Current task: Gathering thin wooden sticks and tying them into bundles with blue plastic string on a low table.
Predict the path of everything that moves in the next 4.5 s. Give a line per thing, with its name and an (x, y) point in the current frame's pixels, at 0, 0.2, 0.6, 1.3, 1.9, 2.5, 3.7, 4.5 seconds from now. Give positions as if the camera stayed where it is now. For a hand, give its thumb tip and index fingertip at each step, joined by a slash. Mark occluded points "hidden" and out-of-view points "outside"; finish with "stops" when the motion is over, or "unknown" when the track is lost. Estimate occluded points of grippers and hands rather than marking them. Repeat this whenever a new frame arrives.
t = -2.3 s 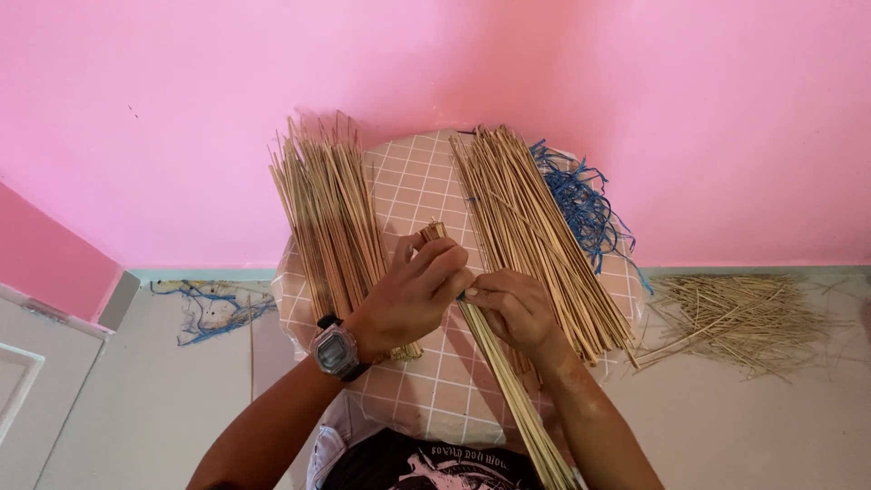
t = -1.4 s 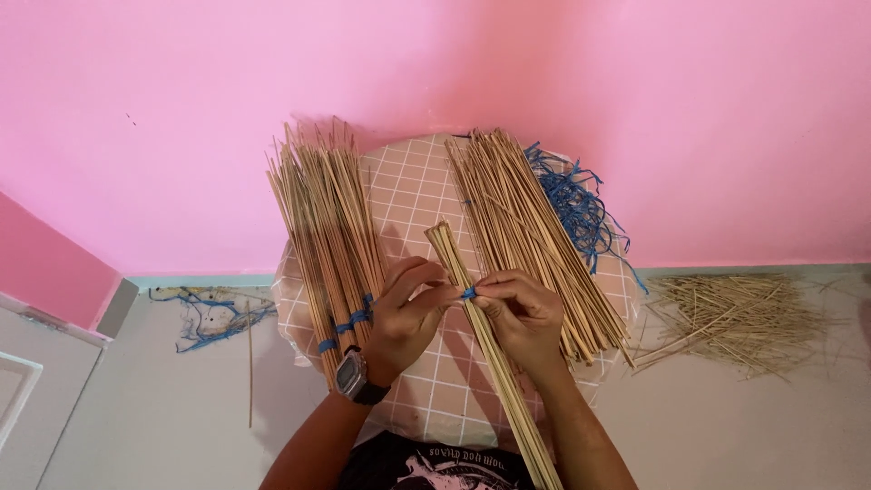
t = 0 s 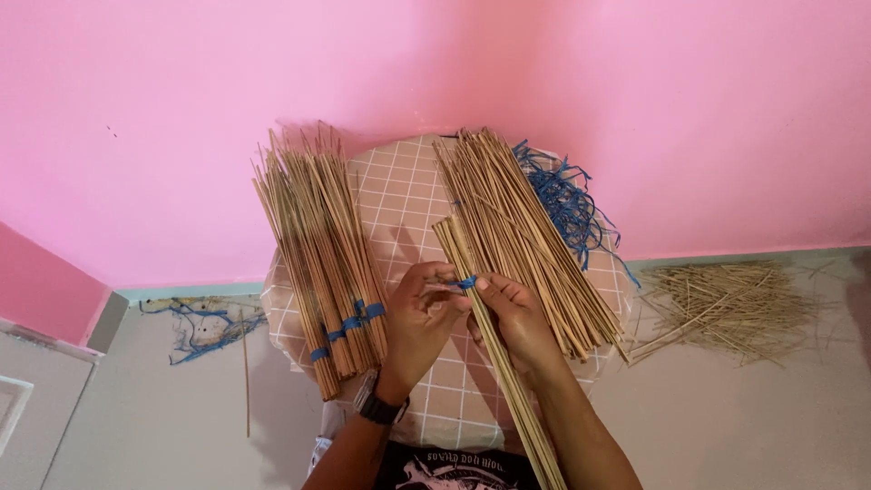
bundle of thin wooden sticks: (499, 357) (502, 355) (508, 352) (683, 346) (628, 338) (507, 344) (490, 374) (442, 408)
blue plastic string: hidden hidden hidden hidden (537, 171) (477, 259) (443, 290) (400, 367)
left hand: (473, 295)/(452, 265) (470, 283)/(455, 278) (478, 275)/(486, 261) (575, 197)/(595, 186) (543, 167)/(544, 163) (441, 273)/(444, 278) (453, 252)/(460, 266) (396, 317)/(390, 344)
right hand: (481, 282)/(465, 286) (487, 281)/(472, 277) (500, 275)/(474, 293) (724, 265)/(683, 258) (649, 270)/(607, 253) (473, 271)/(468, 266) (456, 294)/(435, 285) (417, 368)/(422, 398)

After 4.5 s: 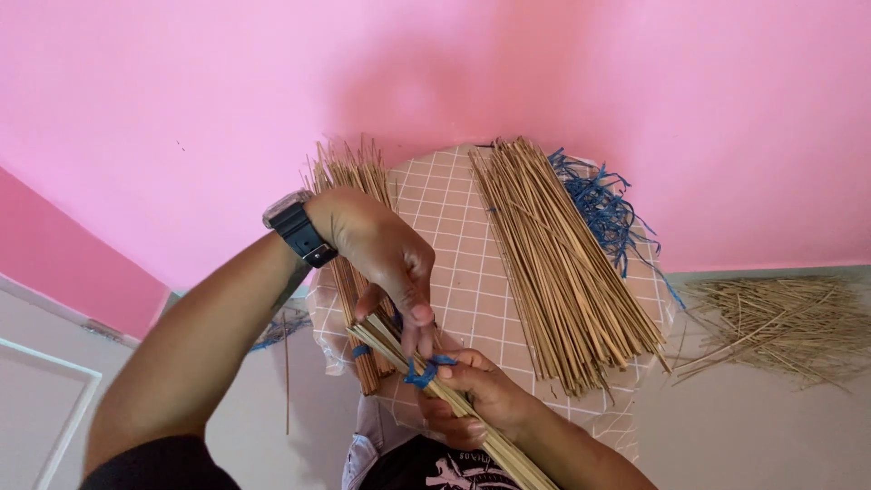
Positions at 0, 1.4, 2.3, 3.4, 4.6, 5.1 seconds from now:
bundle of thin wooden sticks: (465, 412) (495, 377) (482, 378) (469, 394) (511, 365) (520, 363)
blue plastic string: (426, 370) (467, 317) hidden (450, 348) (479, 303) (488, 292)
left hand: (422, 321)/(417, 348) (444, 333)/(455, 328) (445, 325)/(449, 318) (459, 311)/(459, 313) (450, 305)/(458, 322) (457, 307)/(467, 327)
right hand: (442, 373)/(446, 402) (474, 324)/(457, 286) (460, 327)/(439, 333) (460, 356)/(452, 352) (492, 280)/(490, 290) (501, 272)/(501, 282)

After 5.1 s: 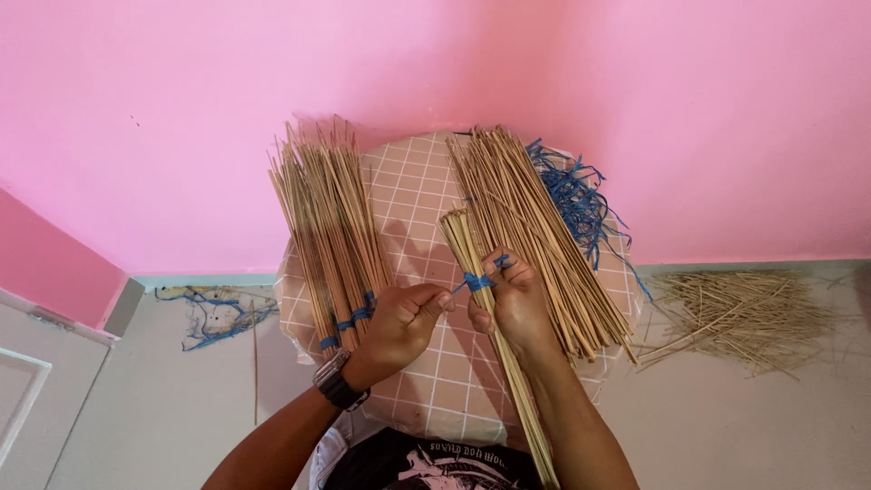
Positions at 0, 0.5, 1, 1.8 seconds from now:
bundle of thin wooden sticks: (506, 351) (491, 356) (455, 381) (517, 340)
blue plastic string: (476, 280) (466, 284) (434, 346) (505, 282)
left hand: (446, 294)/(455, 315) (453, 307)/(453, 307) (439, 321)/(441, 318) (489, 284)/(496, 284)
right hand: (490, 260)/(490, 270) (480, 265)/(476, 274) (441, 324)/(437, 328) (517, 266)/(511, 276)

